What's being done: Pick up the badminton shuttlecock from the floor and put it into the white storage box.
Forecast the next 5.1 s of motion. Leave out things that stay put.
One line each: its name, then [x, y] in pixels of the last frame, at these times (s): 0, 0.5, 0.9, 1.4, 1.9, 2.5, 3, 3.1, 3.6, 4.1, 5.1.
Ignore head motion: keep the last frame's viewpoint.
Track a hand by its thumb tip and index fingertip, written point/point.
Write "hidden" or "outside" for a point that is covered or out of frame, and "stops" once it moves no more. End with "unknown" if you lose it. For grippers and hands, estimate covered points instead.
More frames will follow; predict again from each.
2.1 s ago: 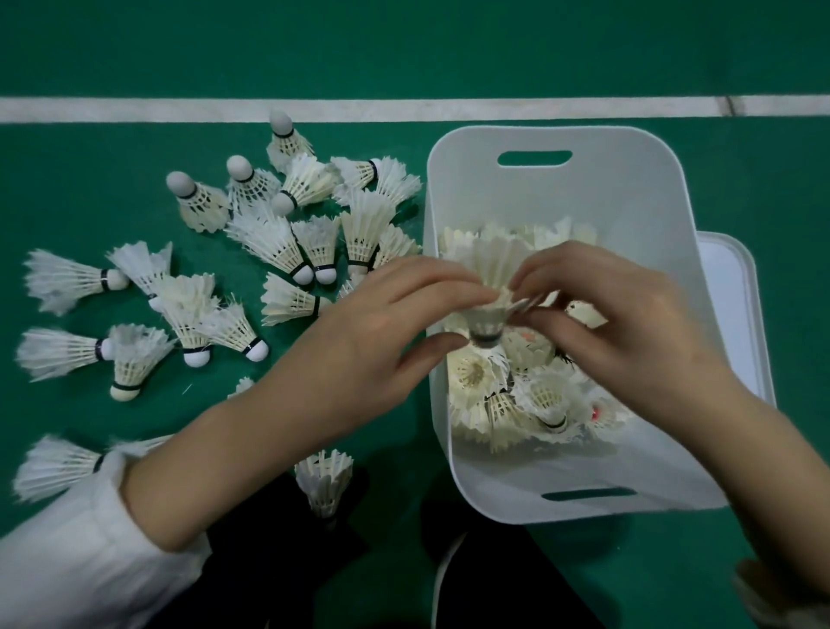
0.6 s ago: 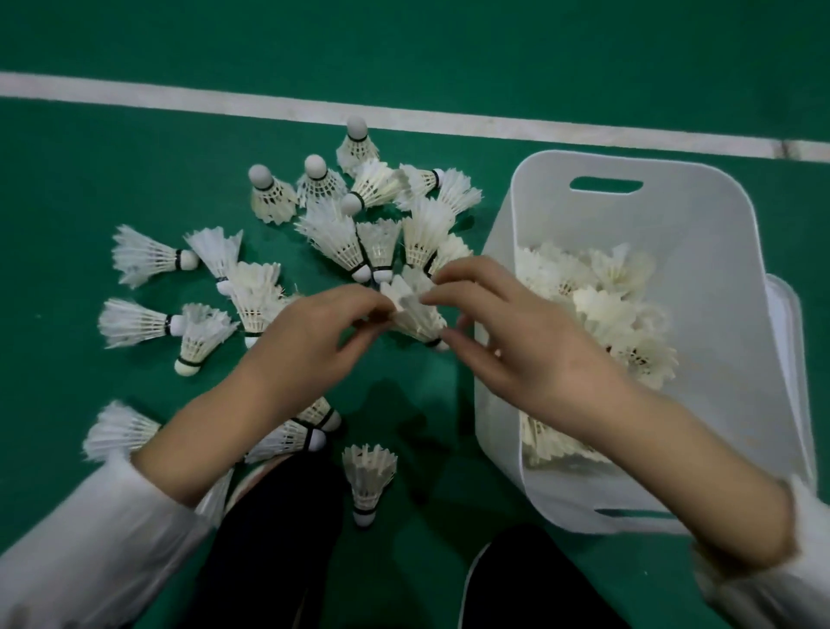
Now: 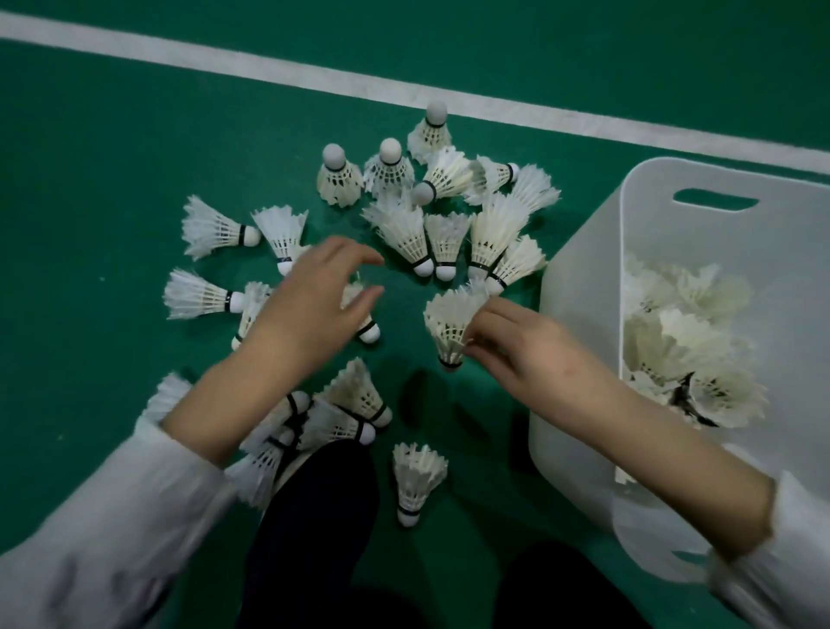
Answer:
white feather shuttlecock: [454, 324] [461, 322] [459, 320] [467, 333] [474, 339] [467, 324] [650, 252] [763, 237] [693, 356] [648, 351] hidden
white feather shuttlecock: [322, 272] [323, 270] [307, 226] [423, 302] [370, 323] [338, 460] [379, 423] [414, 418] [515, 465] [534, 464] [514, 436]
white feather shuttlecock: [319, 306] [318, 305] [327, 256] [427, 348] [399, 360] [395, 360] [474, 285] [519, 286] [637, 333] [647, 336] [638, 344]
left hand: [382, 278]/[383, 251] [325, 252]/[315, 252] [301, 237]/[295, 235] [421, 320]/[415, 319] [370, 269]/[371, 257] [388, 369]/[377, 371] [453, 297]/[452, 292] [500, 296]/[496, 284] [612, 354]/[601, 349] [626, 357]/[617, 351] [601, 340]/[590, 322]
right hand: [466, 348]/[471, 346] [474, 339]/[476, 338] [473, 336]/[472, 335] [470, 338]/[455, 293] [476, 341]/[461, 305] [478, 340]/[482, 341] [670, 276]/[665, 272] [773, 268]/[788, 269] [679, 382]/[666, 375] [644, 372]/[625, 350] [651, 367]/[644, 357]

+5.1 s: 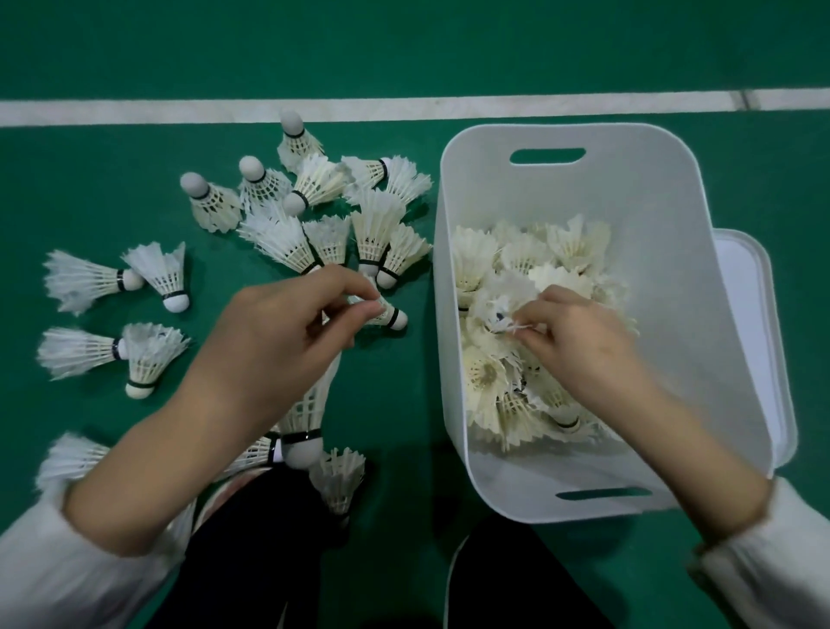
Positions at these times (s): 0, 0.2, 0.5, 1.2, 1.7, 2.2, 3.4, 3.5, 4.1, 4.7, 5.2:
white feather shuttlecock: [306, 418] [314, 414] [393, 365] [525, 207] [481, 242] [475, 237] stops
white feather shuttlecock: [503, 305] [493, 308] [489, 310] [481, 315] stops
white feather shuttlecock: [327, 323] [327, 323] [327, 323] [327, 323] [305, 341] [304, 352] [336, 321] [335, 322] [330, 321] [316, 286] [526, 211]
white feather shuttlecock: [161, 274] [161, 274] [161, 274] [161, 274] [161, 274] [161, 274] [172, 279] [175, 263] [131, 437] [187, 403] [280, 403]
white feather shuttlecock: [150, 357] [150, 357] [150, 357] [150, 357] [150, 357] [150, 357] [150, 357] [150, 357] [156, 346] [255, 282] [373, 263]
left hand: [389, 308]/[387, 293] [399, 302]/[400, 297] [492, 236]/[482, 229] [342, 323]/[335, 283] [278, 354]/[292, 336] [288, 336]/[284, 333] [157, 267]/[153, 267] [148, 254]/[148, 254] [149, 352]/[137, 306] [233, 302]/[244, 299] [351, 308]/[360, 301]
right hand: [511, 324]/[510, 316] [501, 327]/[496, 292] [399, 372]/[415, 257] [540, 216]/[526, 221] [485, 250]/[488, 248] [370, 307]/[361, 287] [323, 339]/[325, 332] [322, 340]/[325, 333] [322, 341]/[327, 336] [319, 302]/[317, 300] [540, 227]/[546, 224]

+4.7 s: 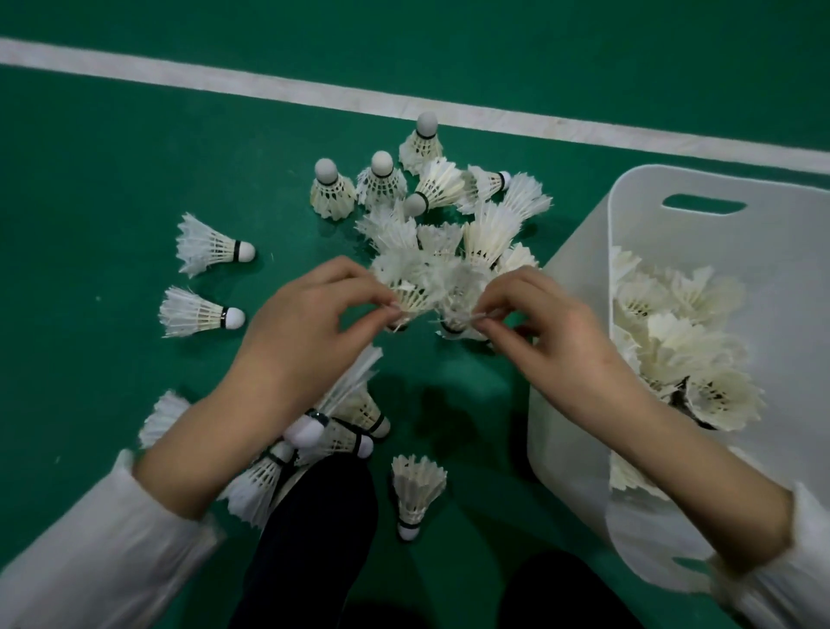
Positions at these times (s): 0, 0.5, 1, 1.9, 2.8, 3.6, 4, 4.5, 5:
white feather shuttlecock: [460, 298] [751, 271] [672, 410] [822, 447] hidden hidden hidden hidden hidden
white feather shuttlecock: [335, 396] [474, 426] [572, 455] [664, 443] [716, 383] [642, 479] [636, 499] stops
white feather shuttlecock: [406, 285] [572, 297] [680, 330] [782, 333] hidden [670, 367] hidden hidden hidden
white feather shuttlecock: [416, 493] [416, 493] [416, 493] [416, 493] [416, 493] [426, 499] [459, 434] [478, 351] [463, 344]
left hand: [401, 306]/[404, 303] [564, 345]/[566, 337] [674, 384]/[665, 374] [726, 356]/[699, 352] [696, 403]/[669, 387] [437, 500]/[430, 471] [465, 426]/[449, 425] [449, 366]/[440, 345] [360, 396]/[340, 396]
right hand: [478, 319]/[476, 317] [760, 292]/[766, 290] [664, 435]/[680, 439] outside/[795, 359] [765, 413]/[735, 369] [660, 474]/[667, 483] [671, 450]/[642, 437] [494, 385]/[492, 378] [477, 377]/[478, 374]

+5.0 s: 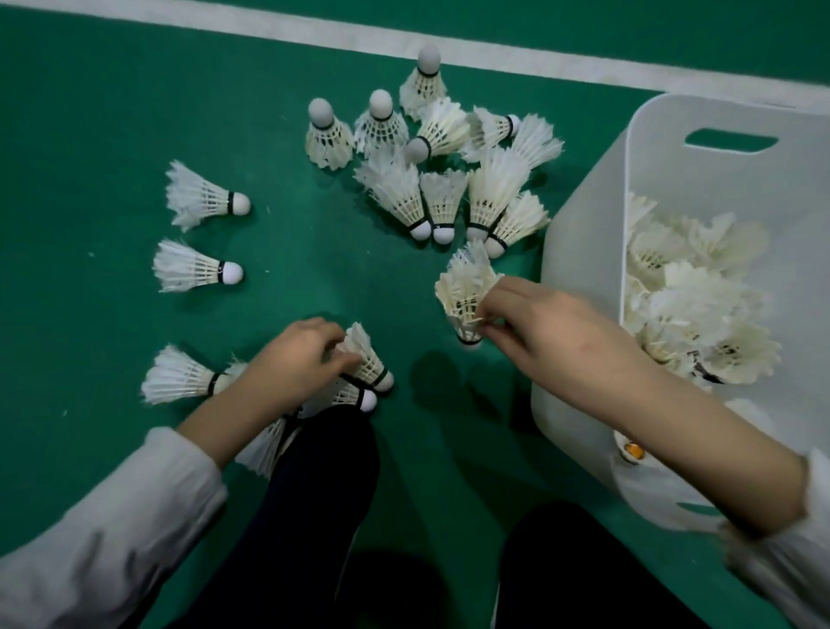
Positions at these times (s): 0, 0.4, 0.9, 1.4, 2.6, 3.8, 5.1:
white feather shuttlecock: [467, 293] [472, 294] [478, 294] [610, 232] [712, 435] hidden hidden
white feather shuttlecock: [364, 358] [319, 335] [278, 443] [351, 378] [598, 426] [704, 317] [653, 397]
white feather shuttlecock: [340, 397] [340, 397] [343, 388] [429, 292] [684, 337] [658, 406] hidden
left hand: [362, 350]/[342, 351] [330, 277]/[320, 258] [339, 396]/[316, 399] [409, 300]/[409, 301] [685, 362]/[669, 355] [685, 349]/[655, 334] [507, 349]/[499, 346]
right hand: [481, 326]/[483, 323] [488, 323]/[489, 324] [494, 323]/[496, 322] [637, 261]/[640, 255] [751, 411]/[722, 374] [681, 431]/[654, 385] [671, 411]/[662, 410]

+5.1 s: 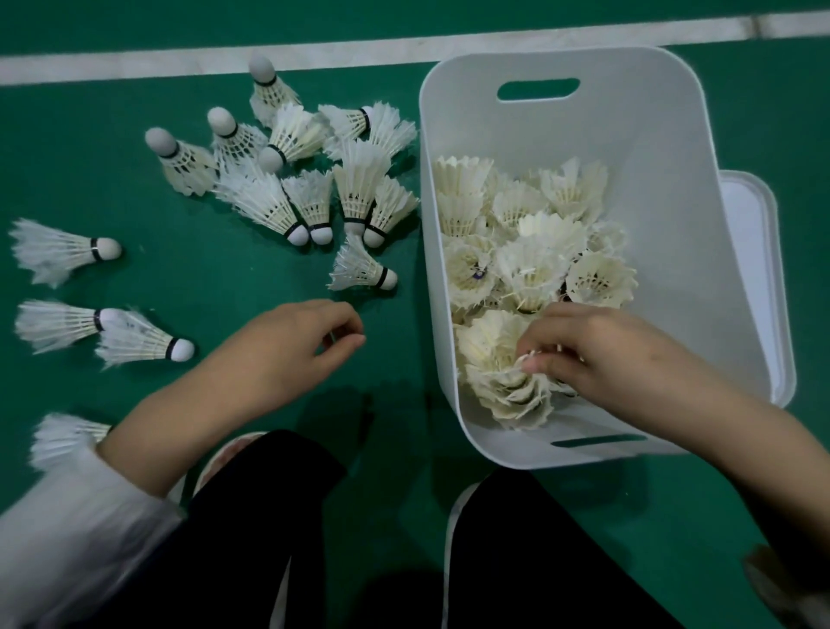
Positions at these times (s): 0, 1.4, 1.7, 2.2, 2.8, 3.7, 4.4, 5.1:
white feather shuttlecock: [141, 338] [249, 333] [264, 329] [237, 343] [249, 347] [321, 238] [598, 331] [638, 343]
white feather shuttlecock: hidden hidden hidden [167, 473] [71, 533] [157, 391] [403, 421] [427, 435]
white feather shuttlecock: [67, 438] [67, 438] [67, 438] [67, 438] [70, 432] [257, 249] [511, 263] [540, 283]
left hand: [364, 333]/[362, 332] [280, 357]/[281, 349] [215, 336]/[224, 315] [152, 475]/[125, 530] [37, 443]/[29, 445] [210, 259]/[224, 259] [503, 299]/[492, 297] [537, 330]/[531, 323]
right hand: [513, 357]/[512, 358] [287, 355]/[267, 308] [297, 350]/[308, 341] [273, 360]/[283, 351] [274, 366]/[286, 359] [350, 263]/[349, 264] [595, 360]/[602, 370] [645, 308]/[617, 268]

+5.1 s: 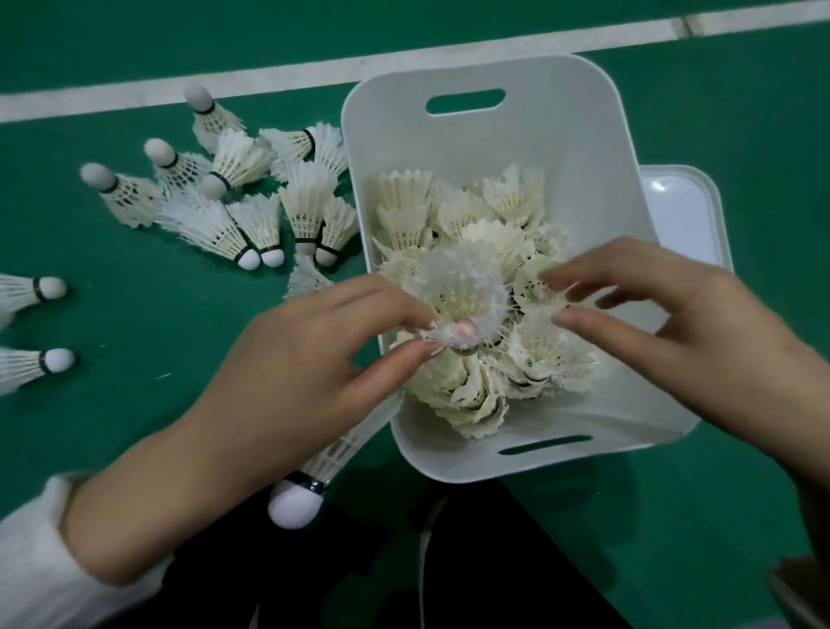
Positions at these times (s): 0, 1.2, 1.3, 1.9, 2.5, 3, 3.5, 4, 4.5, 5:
white feather shuttlecock: [331, 464] [434, 294] [447, 299] [564, 238] [522, 291] hidden hidden hidden hidden hidden
white feather shuttlecock: [458, 296] [528, 318] [528, 318] [528, 318] hidden hidden hidden hidden hidden hidden
white feather shuttlecock: [29, 367] [29, 367] [29, 367] [29, 367] [29, 367] [29, 367] [23, 360] [47, 361] [72, 364] [101, 385]
white feather shuttlecock: [23, 293] [23, 293] [23, 293] [23, 293] [23, 293] [23, 293] [23, 293] [23, 293] [24, 288] [85, 281]
white feather shuttlecock: [307, 276] [307, 276] [307, 276] [307, 276] [307, 276] [307, 276] [242, 303] [168, 330] [178, 326] [140, 300]
left hand: [443, 346]/[446, 338] [414, 328]/[415, 324] [426, 336]/[426, 332] [374, 310]/[379, 305] [313, 338]/[315, 339] [163, 357]/[169, 357] [37, 367]/[11, 354] outside outside outside/[16, 310]
right hand: [551, 315]/[527, 276] [546, 327]/[536, 307] [562, 306]/[543, 262] [572, 272]/[581, 278] [527, 316]/[523, 285] [233, 308]/[225, 294] [225, 300]/[235, 299] [142, 343]/[166, 342] [149, 330]/[169, 332] [107, 306]/[130, 306]

